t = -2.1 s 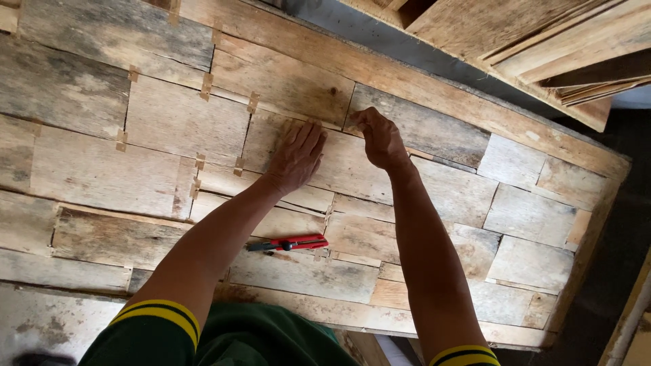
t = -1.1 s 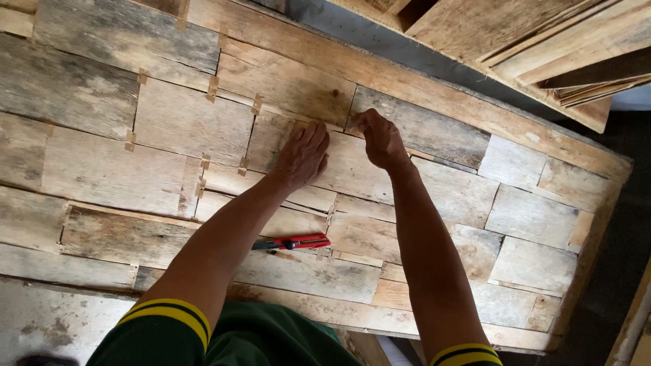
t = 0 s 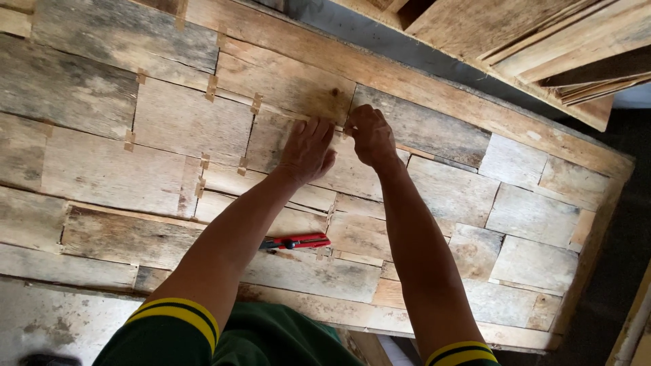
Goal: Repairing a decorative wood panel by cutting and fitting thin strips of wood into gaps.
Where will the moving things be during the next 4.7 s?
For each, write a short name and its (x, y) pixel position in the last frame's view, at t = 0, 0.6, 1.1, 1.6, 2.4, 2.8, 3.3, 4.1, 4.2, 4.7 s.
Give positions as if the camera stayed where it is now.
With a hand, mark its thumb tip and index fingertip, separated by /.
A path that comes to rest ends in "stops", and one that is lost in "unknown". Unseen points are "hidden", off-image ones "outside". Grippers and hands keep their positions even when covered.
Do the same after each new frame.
thin pale wood sliver: (339, 129) (338, 130) (338, 128) (336, 129) (323, 124) stops
left hand: (333, 155)/(330, 124) (331, 154)/(327, 120) (327, 159)/(340, 129) (326, 157)/(338, 129) (328, 158)/(339, 128) (327, 155)/(339, 127) (333, 156)/(337, 131) (330, 155)/(328, 128) (330, 153)/(329, 129) (325, 154)/(326, 136)
right hand: (347, 132)/(348, 129) (352, 126)/(349, 124) (352, 126)/(348, 123) (359, 130)/(350, 123) (339, 126)/(354, 104) (355, 112)/(366, 108) (345, 122)/(358, 98) (393, 89)/(374, 103) (393, 79)/(371, 98) (390, 85)/(374, 99)

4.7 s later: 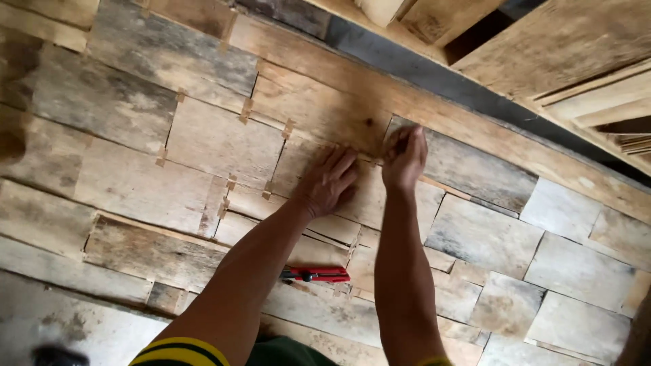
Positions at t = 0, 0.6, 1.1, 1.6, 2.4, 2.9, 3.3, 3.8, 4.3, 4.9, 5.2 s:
red utility knife: (315, 274) (292, 277) (364, 232) (355, 148) (355, 148) (360, 153) (366, 156) (378, 163) (385, 165) (394, 169) (394, 169)
left hand: (349, 189)/(352, 171) (354, 179)/(351, 142) (327, 174)/(314, 129) (321, 161)/(319, 130) stops
right hand: (424, 129)/(406, 142) (309, 289)/(303, 271) (372, 242)/(367, 235) (365, 152)/(358, 144) (374, 158)/(359, 145) (380, 165)/(364, 150) (384, 170)/(369, 149) (398, 176)/(380, 153) (408, 180)/(388, 160) (418, 187)/(395, 165) (405, 179)/(397, 166)

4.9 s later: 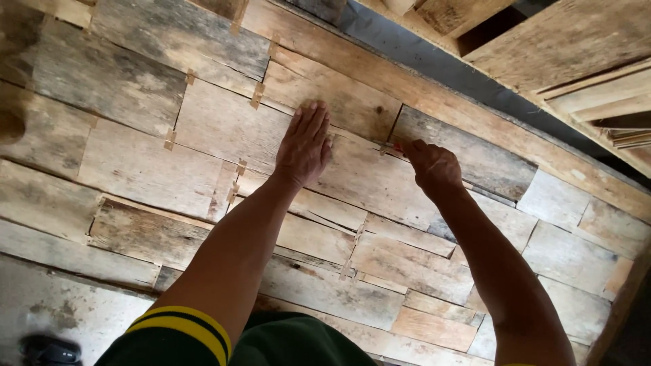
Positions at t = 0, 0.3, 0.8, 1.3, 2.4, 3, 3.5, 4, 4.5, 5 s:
red utility knife: (399, 147) (400, 147) (398, 154) (361, 221) (370, 225) stops
thin pale wood sliver: (355, 137) (355, 137) (355, 137) (355, 137) (355, 133) (373, 141) (370, 139) (347, 112) (373, 118) (400, 125)
left hand: (330, 139)/(325, 108) (331, 140)/(325, 107) (330, 140)/(325, 107) (329, 130)/(324, 114) (334, 110)/(327, 117) (361, 133)/(363, 132) (346, 120)/(342, 130) (334, 116)/(333, 111) (383, 144)/(392, 122) (382, 141)/(391, 118)
right hand: (423, 164)/(400, 143) (410, 156)/(403, 144) (403, 156)/(398, 146) (364, 224)/(359, 210) (376, 168)/(398, 140) (376, 169)/(402, 141) (376, 169)/(395, 141) (378, 169)/(403, 143) (419, 166)/(438, 145) (494, 180)/(526, 171)

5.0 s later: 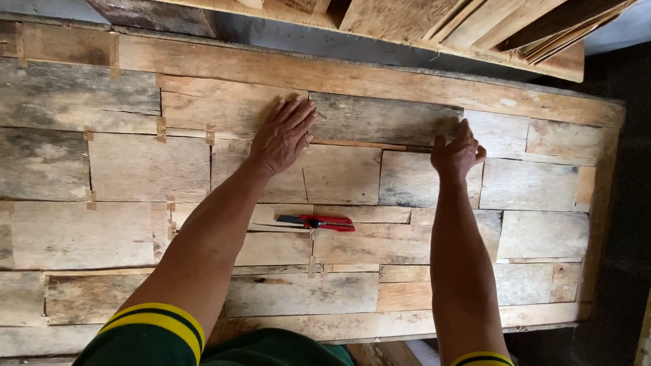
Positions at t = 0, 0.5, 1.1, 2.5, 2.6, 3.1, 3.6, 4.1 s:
left hand: (313, 136)/(315, 110) (312, 134)/(316, 109) (290, 130)/(313, 114) (296, 122)/(313, 114) stops
right hand: (441, 136)/(469, 119) (432, 138)/(453, 124) (342, 143)/(334, 133) (305, 167)/(310, 134) (317, 165)/(312, 139) (311, 169)/(318, 132) (307, 167)/(313, 131) (297, 170)/(305, 134)

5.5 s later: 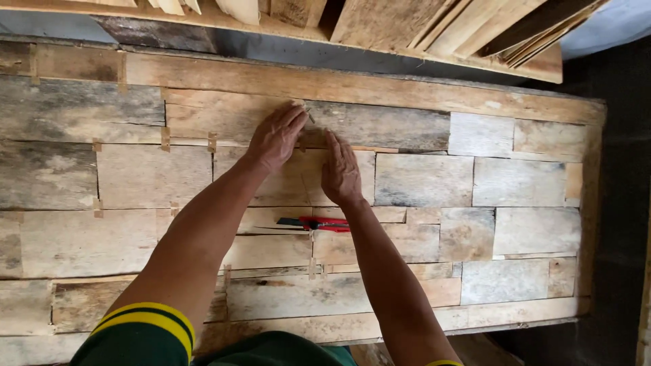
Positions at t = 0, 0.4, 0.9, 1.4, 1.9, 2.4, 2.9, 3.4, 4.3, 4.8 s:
short dark gray wood strip: (422, 153) (422, 153) (429, 145) (429, 144) (433, 143) (428, 143) (424, 143) (422, 136) (424, 130) (424, 130)
thin wood splinter: (306, 190) (306, 190) (306, 190) (306, 190) (306, 190) (306, 190) (306, 190) (306, 190) (306, 190) (303, 167)
left hand: (297, 130)/(304, 112) (319, 150)/(310, 114) (318, 153)/(314, 114) (319, 156)/(315, 114) (320, 157)/(316, 114) (320, 157)/(316, 114) (317, 157)/(313, 112) (317, 157)/(312, 113) (280, 103)/(282, 106) (275, 300)/(274, 286)
right hand: (329, 164)/(328, 129) (442, 148)/(438, 150) (447, 147)/(441, 145) (447, 143)/(440, 139) (449, 139)/(447, 140) (444, 138)/(444, 139) (441, 140)/(443, 142) (440, 141)/(448, 136) (422, 155)/(421, 148) (298, 177)/(298, 164)

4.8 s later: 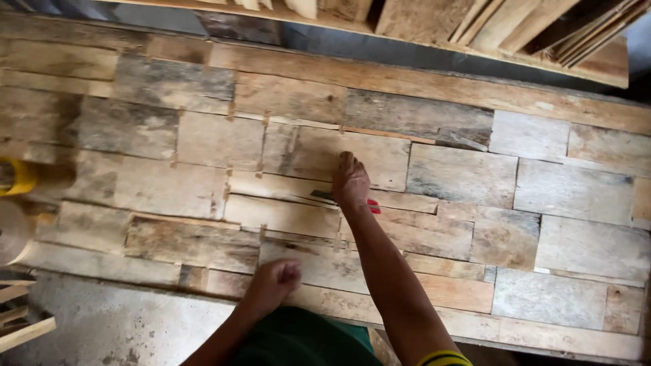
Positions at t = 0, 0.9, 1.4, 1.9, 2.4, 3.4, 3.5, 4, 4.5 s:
short dark gray wood strip: (463, 140) (463, 140) (463, 140) hidden hidden (434, 153) stops
thin pale wood sliver: hidden (213, 305) (195, 295) hidden hidden hidden hidden hidden hidden
thin wood splinter: (343, 163) (217, 302) (187, 311) hidden hidden hidden hidden hidden hidden
left hand: (298, 279)/(299, 267) (228, 297)/(231, 291) (208, 318)/(204, 307) (206, 322)/(211, 335) (256, 309)/(246, 316) (422, 184)/(415, 152) stops
right hand: (336, 169)/(338, 158) (214, 309)/(208, 305) (193, 328)/(187, 308) (265, 339)/(268, 326) (366, 313)/(368, 300) (446, 158)/(447, 147) (444, 157)/(445, 145) (448, 156)/(446, 152) (450, 157)/(444, 153)

